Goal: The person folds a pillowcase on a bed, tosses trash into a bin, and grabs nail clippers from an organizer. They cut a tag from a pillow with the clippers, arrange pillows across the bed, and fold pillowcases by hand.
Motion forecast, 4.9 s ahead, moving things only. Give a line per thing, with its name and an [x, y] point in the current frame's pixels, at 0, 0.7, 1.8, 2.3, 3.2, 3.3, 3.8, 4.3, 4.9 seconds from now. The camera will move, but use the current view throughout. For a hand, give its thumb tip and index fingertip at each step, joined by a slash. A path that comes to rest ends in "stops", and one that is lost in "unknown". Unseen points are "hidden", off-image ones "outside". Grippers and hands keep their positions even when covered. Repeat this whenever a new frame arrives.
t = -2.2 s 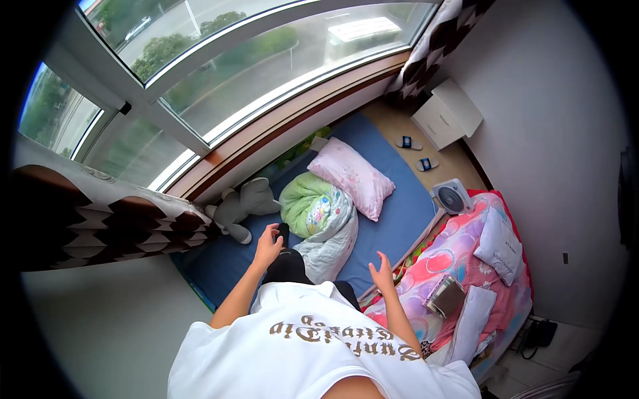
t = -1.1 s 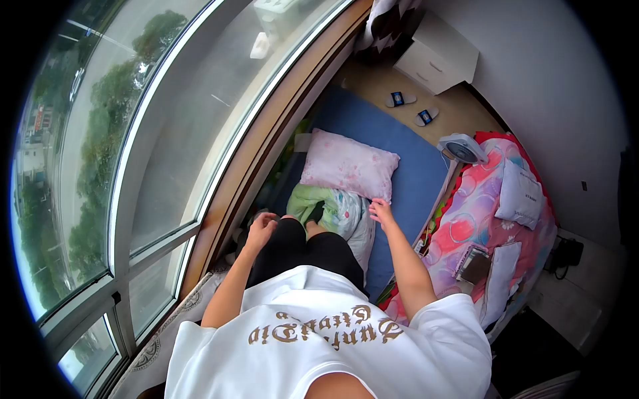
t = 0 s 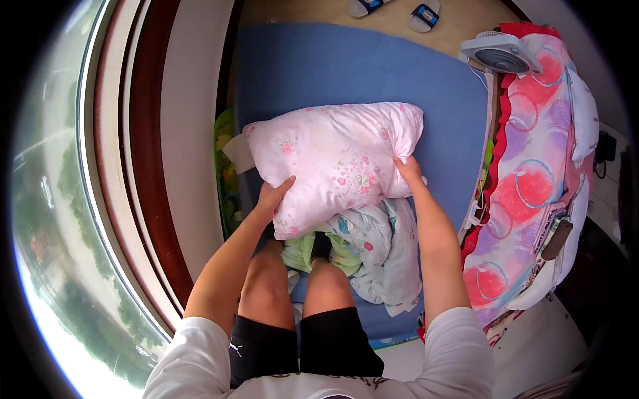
pink floral pillow: [332, 162] outside hidden hidden [537, 379] [531, 376] [513, 374] [533, 342] [515, 318]
right hand: [392, 158]/[405, 154] [477, 357]/[476, 337] unknown

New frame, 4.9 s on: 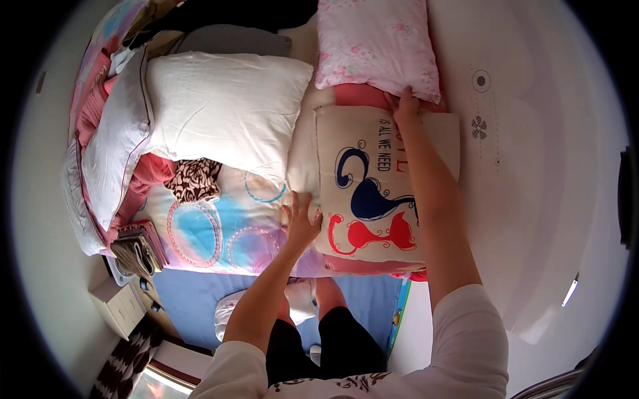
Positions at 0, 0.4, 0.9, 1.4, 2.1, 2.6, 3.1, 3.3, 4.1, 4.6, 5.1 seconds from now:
pink floral pillow: [377, 42] [346, 22] stops
pale lavender pillow: [118, 140] [118, 140] [118, 140] [103, 169] [223, 215] [218, 282] [396, 36] [446, 3] [411, 20] stops
brown rose-patterned pillowcase: [194, 180] [194, 180] [194, 180] [194, 180] [194, 180] [194, 180] [194, 180] [194, 180] [194, 180] [195, 182] [141, 324]
left hand: [322, 215]/[309, 196] [315, 222]/[303, 202] [211, 284]/[209, 276] [163, 277]/[174, 268] [176, 252]/[190, 244] [137, 288]/[150, 271] unknown
right hand: [406, 85]/[404, 87] [326, 127]/[335, 115] [136, 147]/[159, 128] [93, 187]/[98, 165] [306, 257]/[318, 246] [304, 346]/[316, 326] [434, 320]/[461, 280] [425, 80]/[434, 78] [247, 170]/[249, 168] [215, 205]/[216, 200] [155, 337]/[164, 329]

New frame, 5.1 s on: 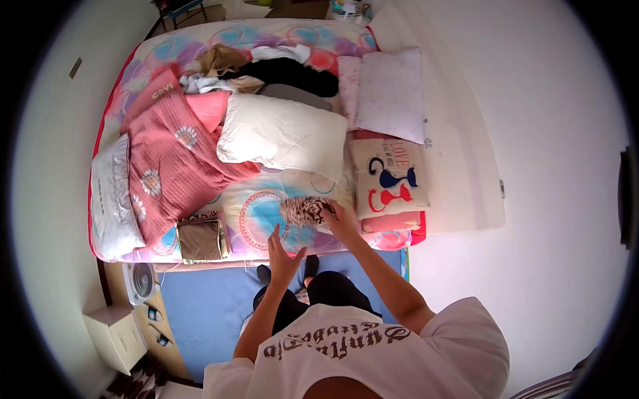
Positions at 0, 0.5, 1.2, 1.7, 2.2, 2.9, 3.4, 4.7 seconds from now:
brown rose-patterned pillowcase: [306, 210] [349, 272] [348, 260] [326, 296] [334, 298] [321, 260] [305, 245] [293, 194]
left hand: [304, 248]/[279, 226] [355, 281]/[343, 253] [316, 248]/[329, 230] [312, 295]/[304, 279] [284, 296]/[299, 269] [231, 270]/[238, 241] [214, 230]/[212, 218] [211, 225]/[210, 222]
right hand: [322, 211]/[326, 209] [353, 250]/[355, 244] [410, 241]/[405, 231] [400, 265]/[407, 260] [383, 270]/[386, 264] [419, 220]/[418, 211] [389, 243]/[391, 238] [372, 194]/[372, 181]

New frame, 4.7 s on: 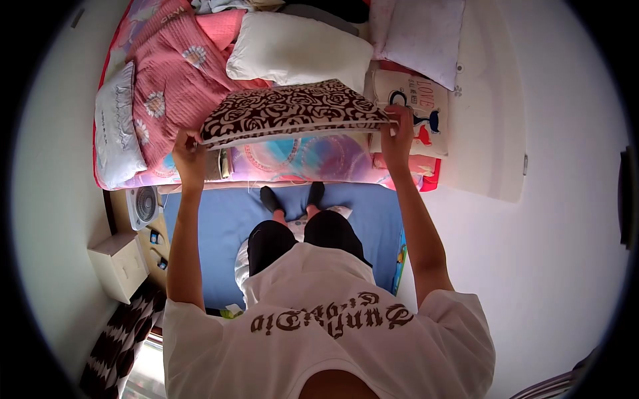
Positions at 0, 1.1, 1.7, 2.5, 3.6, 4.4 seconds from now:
brown rose-patterned pillowcase: [295, 112] [296, 148] [293, 142] [294, 141] [297, 138] [314, 136]
left hand: [202, 143]/[200, 140] [253, 182]/[254, 177] [243, 130]/[245, 131] [255, 139]/[247, 140] [285, 151]/[278, 142] [324, 116]/[323, 112]
right hand: [386, 125]/[388, 111] [350, 168]/[350, 167] [339, 118]/[338, 120] [334, 128]/[337, 123] [334, 144]/[340, 146] [340, 144]/[344, 143]

